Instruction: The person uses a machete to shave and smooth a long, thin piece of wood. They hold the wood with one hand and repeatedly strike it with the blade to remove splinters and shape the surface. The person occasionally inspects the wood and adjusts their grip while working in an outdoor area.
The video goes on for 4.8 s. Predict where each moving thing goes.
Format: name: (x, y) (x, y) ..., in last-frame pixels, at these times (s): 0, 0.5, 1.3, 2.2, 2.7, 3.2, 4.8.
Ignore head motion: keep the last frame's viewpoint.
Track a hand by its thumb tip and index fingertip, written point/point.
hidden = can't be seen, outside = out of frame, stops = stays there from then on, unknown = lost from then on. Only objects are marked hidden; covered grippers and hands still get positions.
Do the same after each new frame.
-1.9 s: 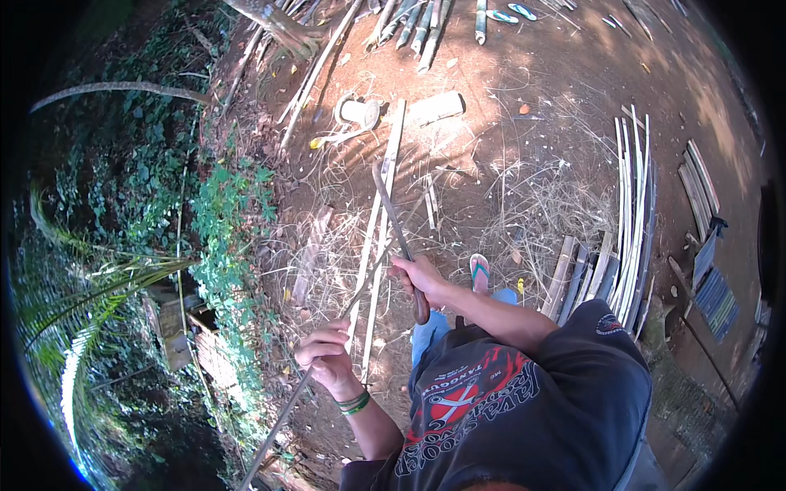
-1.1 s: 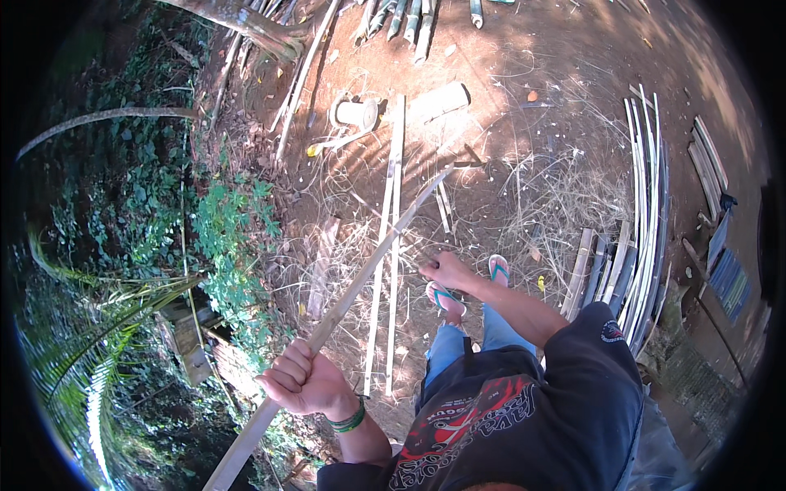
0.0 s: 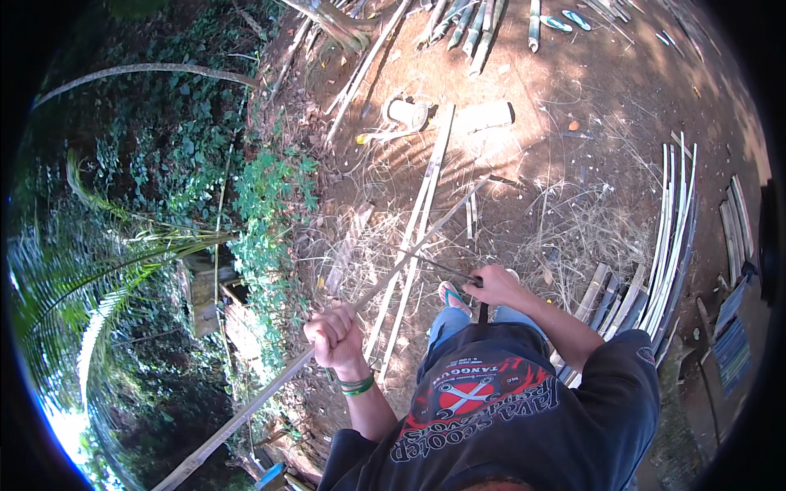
machete with curved wooden handle: (445, 269) (492, 253) (475, 261) (476, 240) (472, 233) (426, 299) (411, 400)
long bamboo strip with dark back: (334, 329) (351, 370) (350, 365) (418, 322) (449, 267) (418, 312) (384, 426)
left hand: (316, 334)/(331, 345) (351, 378)/(358, 378) (319, 371)/(346, 379) (347, 419)/(355, 418) (369, 397)/(384, 403) (379, 349)/(400, 338) (384, 445)/(390, 442)
right hand: (469, 287)/(478, 287) (516, 271)/(524, 268) (486, 275)/(493, 273) (456, 258)/(455, 263) (448, 266)/(454, 269) (410, 351)/(417, 350) (456, 421)/(463, 419)

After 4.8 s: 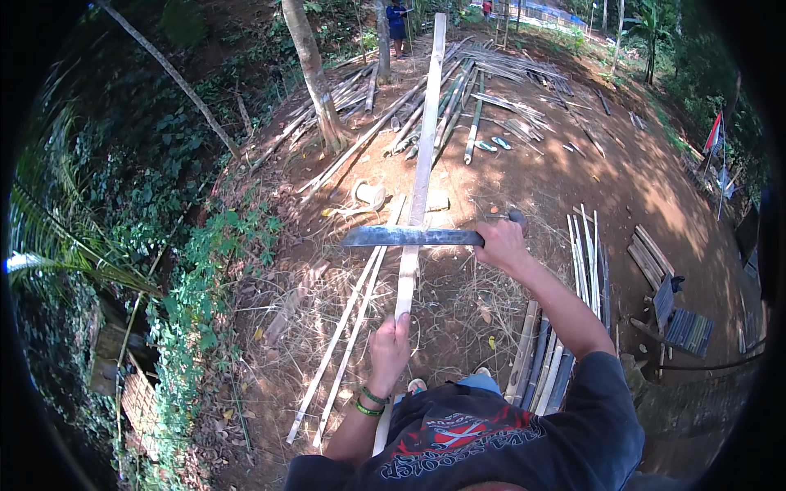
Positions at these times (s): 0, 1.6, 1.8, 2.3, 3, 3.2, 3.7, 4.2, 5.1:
machete with curved wooden handle: (430, 237) (451, 193) (415, 292) (452, 196) (460, 183) (448, 188) (388, 235) (428, 260) (500, 147)
long bamboo strip with dark back: (409, 264) (402, 271) (393, 292) (407, 315) (416, 313) (413, 311) (404, 301) (414, 294) (430, 304)
left hand: (403, 315)/(402, 329) (384, 370)/(382, 385) (380, 382)/(378, 393) (377, 402)/(381, 399) (379, 393)/(381, 400) (370, 389)/(374, 400) (378, 313)/(387, 320) (411, 299)/(410, 307) (422, 324)/(421, 327)
right hand: (470, 251)/(475, 244) (487, 206)/(494, 204) (456, 262)/(460, 254) (500, 193)/(506, 191) (453, 235)/(458, 245) (440, 240)/(449, 250) (417, 271)/(425, 270) (480, 255)/(486, 244) (541, 172)/(546, 171)

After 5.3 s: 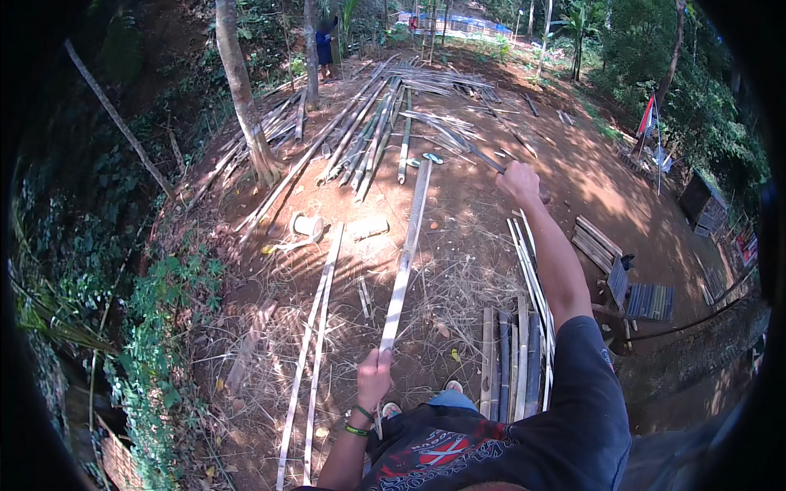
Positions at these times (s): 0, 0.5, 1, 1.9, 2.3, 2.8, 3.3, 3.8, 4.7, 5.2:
machete with curved wooden handle: (488, 161) (413, 250) (407, 239) (473, 178) (377, 333) (490, 166) (375, 330) (487, 142) (473, 140) (369, 333)
long bamboo strip with dark back: (388, 341) (382, 340) (388, 337) (390, 351) (383, 324) (389, 350) (382, 343) (379, 347) (385, 338) (387, 313)
left hand: (384, 358)/(384, 367) (380, 359)/(384, 369) (393, 354)/(394, 359) (382, 370)/(395, 381) (384, 355)/(385, 358) (382, 367)/(391, 378) (384, 354)/(382, 358) (382, 361)/(379, 369) (383, 357)/(386, 361) (378, 337)/(380, 339)
right hand: (505, 173)/(511, 175) (459, 269)/(463, 269) (463, 254)/(462, 249) (495, 210)/(496, 213) (427, 325)/(427, 318) (499, 195)/(504, 203) (424, 329)/(424, 319) (504, 180)/(508, 186) (485, 178)/(489, 189) (421, 325)/(416, 315)

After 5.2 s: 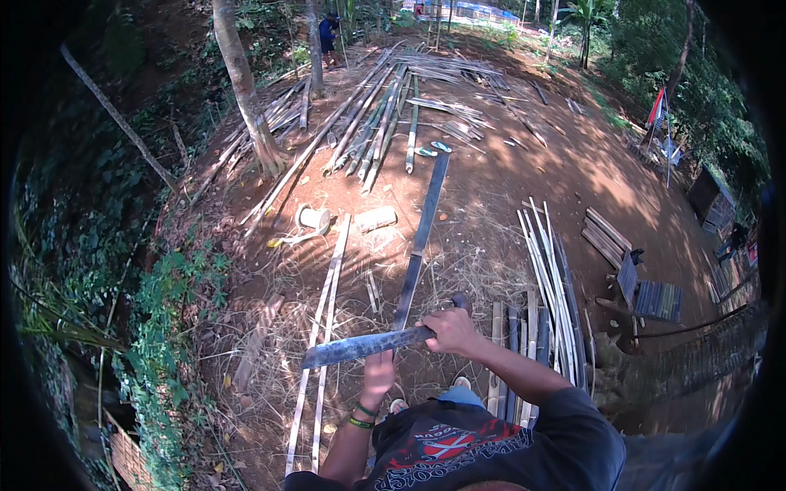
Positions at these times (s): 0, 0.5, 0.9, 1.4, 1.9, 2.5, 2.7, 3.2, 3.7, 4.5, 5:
machete with curved wooden handle: (381, 342) (488, 183) (423, 269) (387, 338) (407, 276) (435, 212) (488, 188) (449, 232) (446, 237) (519, 266) (494, 277)
long bamboo strip with dark back: (399, 322) (396, 353) (396, 355) (397, 348) (395, 346) (391, 368) (394, 383) (393, 376) (389, 383) (363, 345) (464, 260)
left hand: (390, 347)/(391, 348) (386, 372)/(388, 384) (392, 372)/(389, 380) (398, 353)/(403, 368) (397, 354)/(404, 372) (393, 375)/(399, 394) (390, 390)/(396, 405) (392, 380)/(399, 393) (382, 331)/(387, 330) (378, 257)/(392, 270) (477, 162)/(477, 189)
right hand: (434, 335)/(430, 324) (503, 227)/(507, 236) (479, 270)/(477, 265) (440, 336)/(442, 330) (465, 276)/(460, 268) (483, 232)/(484, 231) (493, 214)/(496, 220) (427, 285)/(428, 290) (416, 294)/(420, 300) (497, 308)/(488, 304) (482, 316)/(475, 317)

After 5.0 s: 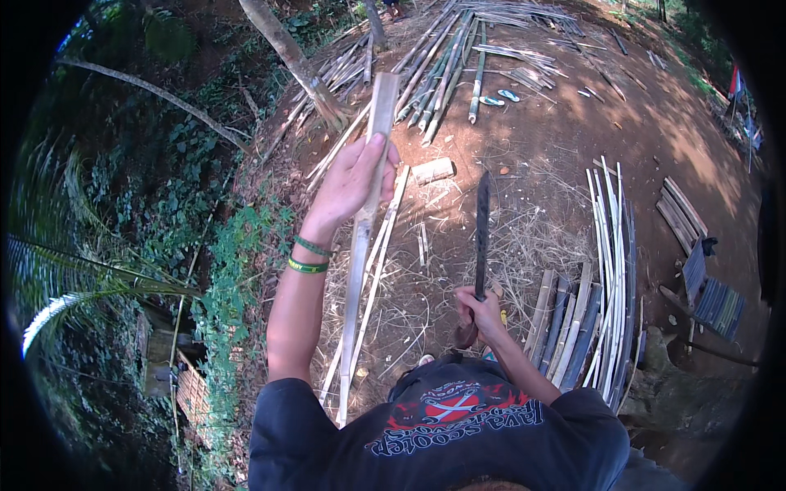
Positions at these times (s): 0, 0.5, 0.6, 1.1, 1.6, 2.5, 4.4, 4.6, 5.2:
machete with curved wooden handle: (481, 252) (445, 227) (461, 223) (497, 197) (555, 170) hidden (450, 170) (461, 173) (447, 221)
long bamboo strip with dark back: (360, 245) (418, 263) (428, 262) (457, 257) (436, 272) (370, 230) (340, 222) (341, 218) (338, 238)
left hand: (374, 138)/(390, 164) (412, 150)/(401, 136) (368, 212)/(360, 197) (416, 368)/(392, 364) (402, 350)/(392, 349) (365, 247)/(357, 252) (324, 209)/(317, 220) (323, 207)/(316, 218) (326, 226)/(320, 235)
right hand: (458, 294)/(455, 293) (424, 268)/(425, 268) (435, 249)/(436, 250) (477, 193)/(469, 196) (540, 180)/(533, 183) (532, 317)/(534, 320) (446, 178)/(452, 180) (456, 178)/(460, 183) (445, 231)/(450, 238)

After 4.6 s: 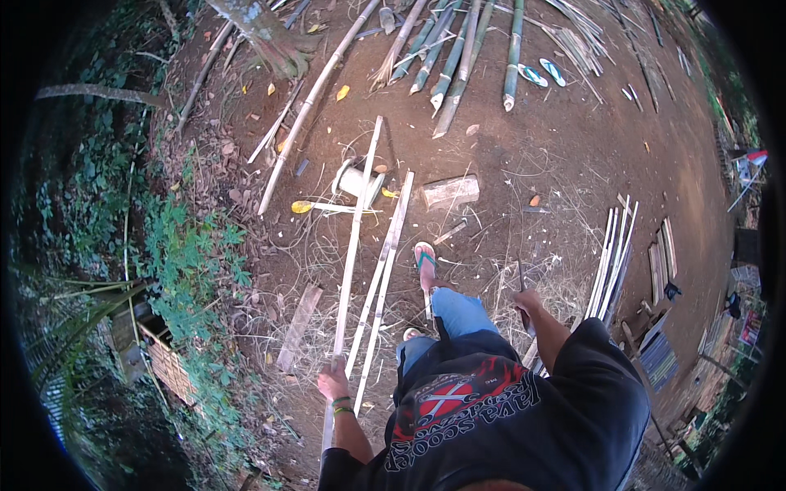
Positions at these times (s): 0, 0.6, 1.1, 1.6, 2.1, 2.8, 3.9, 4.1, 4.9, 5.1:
machete with curved wooden handle: (522, 285) (496, 357) (523, 398) (501, 380) (466, 374) (443, 327) (438, 318) (453, 321) (544, 459) (552, 467)
long bamboo strip with dark back: (344, 307) (338, 307) (335, 313) (321, 310) (331, 259) stops
long pale bamboo strip: (383, 288) (383, 288) (383, 288) (383, 288) (383, 288) (383, 288) (411, 293) (433, 318) (478, 420) (493, 427)
left hand: (343, 359)/(335, 370) (343, 359)/(332, 361) (326, 343)/(317, 343) (311, 338)/(293, 331) (387, 370)/(375, 364) (378, 340)/(371, 338) (392, 362)/(390, 364) (402, 394)/(398, 397) (428, 472)/(424, 472) (443, 482)/(438, 481)
right hand: (516, 296)/(518, 302) (493, 373)/(496, 377) (519, 416)/(520, 419) (503, 404)/(505, 407) (470, 399)/(475, 401) (444, 349)/(447, 350) (432, 358)/(435, 353) (438, 361)/(444, 354) (505, 468)/(509, 467) (523, 475)/(529, 471)

